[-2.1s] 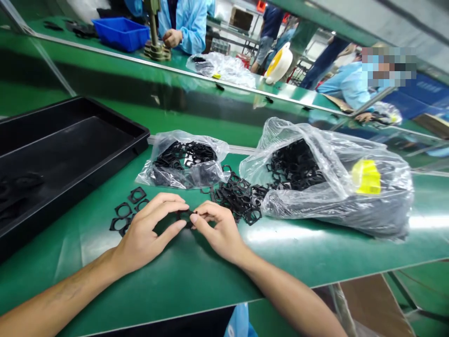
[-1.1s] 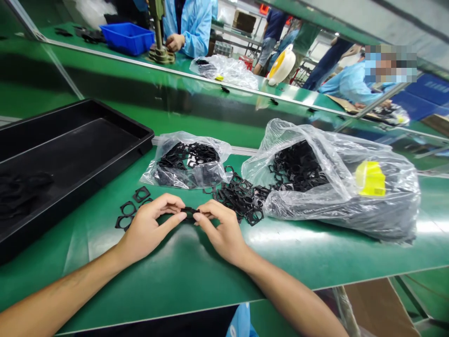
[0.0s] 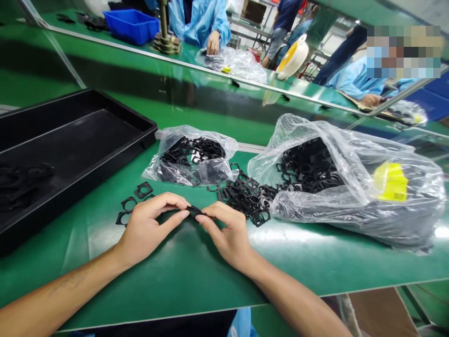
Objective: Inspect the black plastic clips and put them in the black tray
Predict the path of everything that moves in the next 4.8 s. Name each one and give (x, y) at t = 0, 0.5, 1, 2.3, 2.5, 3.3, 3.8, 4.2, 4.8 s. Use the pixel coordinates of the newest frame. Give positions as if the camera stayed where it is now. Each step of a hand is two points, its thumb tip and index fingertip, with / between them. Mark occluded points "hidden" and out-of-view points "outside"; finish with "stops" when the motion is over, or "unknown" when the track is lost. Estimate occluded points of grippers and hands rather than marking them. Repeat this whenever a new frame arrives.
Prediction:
left hand: (186, 210)/(185, 210) (184, 209)/(182, 212) (185, 207)/(183, 209) (183, 203)/(186, 204) (184, 205)/(186, 209) (189, 213)/(189, 214) (189, 217)/(194, 215) (186, 209)/(188, 209) (191, 209)/(186, 206)
right hand: (197, 216)/(195, 219) (196, 215)/(197, 218) (196, 217)/(192, 218) (197, 211)/(198, 200) (198, 211)/(193, 211) (205, 206)/(198, 207) (205, 207)/(201, 209) (199, 212)/(199, 216) (193, 211)/(201, 210)

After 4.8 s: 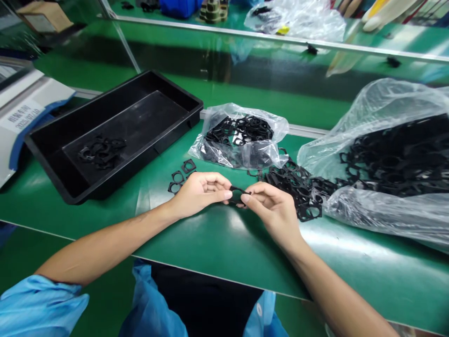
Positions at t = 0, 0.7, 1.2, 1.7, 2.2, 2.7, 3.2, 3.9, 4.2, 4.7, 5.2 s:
black plastic clip: (236, 196) (236, 196) (236, 196) (236, 196) (239, 205) (237, 207) (239, 198) (238, 195) (238, 199) (237, 195) (236, 195)
left hand: (236, 194)/(229, 190) (237, 196)/(229, 193) (236, 196)/(233, 194) (237, 195)/(234, 194) (237, 202)/(236, 198) (236, 207)/(230, 207) (238, 203)/(233, 194) (237, 196)/(232, 191) (238, 200)/(233, 197) (235, 193)/(231, 193) (235, 198)/(232, 188)
right hand: (239, 196)/(245, 197) (236, 198)/(241, 198) (239, 194)/(240, 198) (240, 196)/(242, 199) (238, 202)/(242, 207) (238, 202)/(240, 209) (239, 195)/(243, 200) (239, 194)/(244, 199) (239, 197)/(242, 200) (238, 195)/(243, 200) (237, 194)/(238, 197)

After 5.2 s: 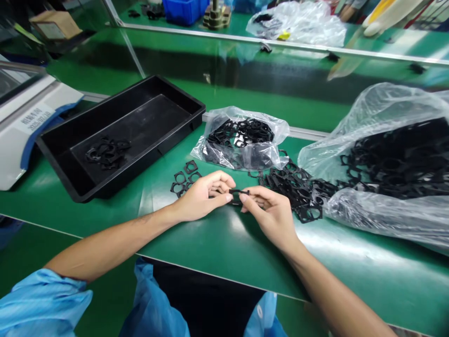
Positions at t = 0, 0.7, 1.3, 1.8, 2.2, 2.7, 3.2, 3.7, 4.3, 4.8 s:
left hand: (236, 198)/(233, 189) (236, 193)/(229, 188) (236, 198)/(233, 187) (237, 194)/(229, 187) (236, 196)/(232, 186) (238, 199)/(235, 186) (234, 199)/(235, 192) (235, 195)/(230, 194) (237, 200)/(230, 198) (238, 200)/(235, 196)
right hand: (237, 194)/(238, 198) (237, 195)/(238, 197) (238, 196)/(239, 197) (238, 197)/(237, 203) (241, 194)/(241, 207) (238, 195)/(240, 206) (236, 195)/(238, 205) (234, 197)/(238, 209) (236, 196)/(239, 208) (239, 194)/(240, 204)

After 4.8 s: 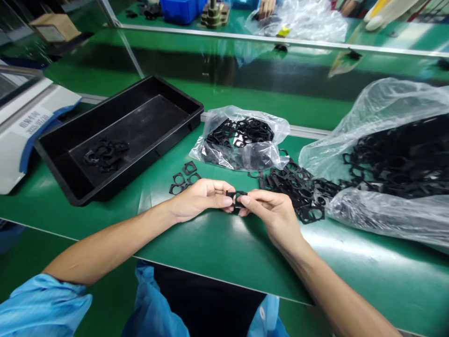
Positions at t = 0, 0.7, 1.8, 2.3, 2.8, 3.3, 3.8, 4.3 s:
black plastic clip: (237, 199) (238, 197) (237, 198) (237, 191) (233, 190) (234, 196) (238, 194) (186, 157)
left hand: (237, 202)/(235, 198) (236, 198)/(232, 192) (238, 193)/(230, 193) (237, 191)/(227, 187) (236, 190)/(225, 185) (228, 192)/(236, 194) (232, 192)/(238, 190) (179, 161)/(181, 151)
right hand: (238, 195)/(239, 206) (239, 194)/(241, 203) (239, 196)/(239, 193) (240, 194)/(241, 193) (237, 199)/(237, 180) (240, 193)/(235, 190) (239, 194)/(238, 192) (248, 188)/(245, 179)

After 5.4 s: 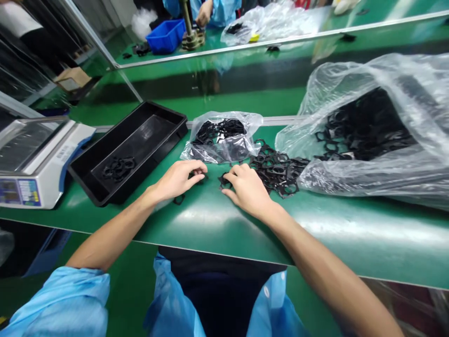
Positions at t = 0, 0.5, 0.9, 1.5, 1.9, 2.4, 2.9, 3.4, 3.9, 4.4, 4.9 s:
black plastic clip: (224, 181) (222, 176) (222, 175) (219, 176) (217, 172) (216, 177) (215, 177) (215, 179) (217, 177) stops
black plastic ring clip: (201, 176) (206, 175) (198, 169) (208, 174) (208, 169) (207, 173) (206, 174) (205, 176) (208, 173) stops
right hand: (224, 188)/(225, 181) (220, 179)/(227, 182) (220, 173)/(224, 172) (217, 175)/(225, 176) (217, 176)/(226, 178) (211, 181)/(221, 183) (212, 181)/(221, 183) (209, 185)/(217, 183) (219, 180)/(220, 181) stops

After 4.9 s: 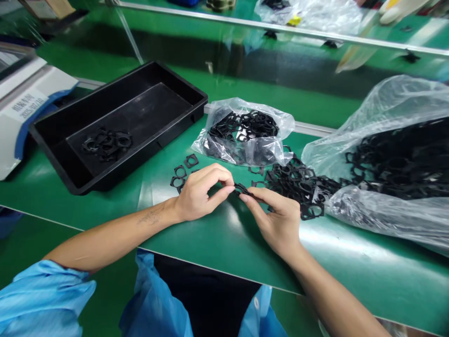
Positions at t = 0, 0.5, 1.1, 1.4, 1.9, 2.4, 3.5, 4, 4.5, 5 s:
left hand: (233, 185)/(230, 189) (234, 185)/(231, 188) (235, 190)/(238, 192) (234, 183)/(232, 185) (240, 190)/(236, 185) (241, 193)/(236, 185) (238, 193)/(237, 189) (240, 196)/(237, 191) (240, 190)/(240, 182) (241, 192)/(237, 185)
right hand: (241, 194)/(239, 193) (243, 194)/(239, 191) (247, 185)/(244, 201) (238, 198)/(241, 183) (244, 191)/(245, 190) (242, 193)/(242, 190) (243, 190)/(243, 205) (243, 188)/(242, 202) (241, 188)/(242, 200) (240, 190)/(239, 198)

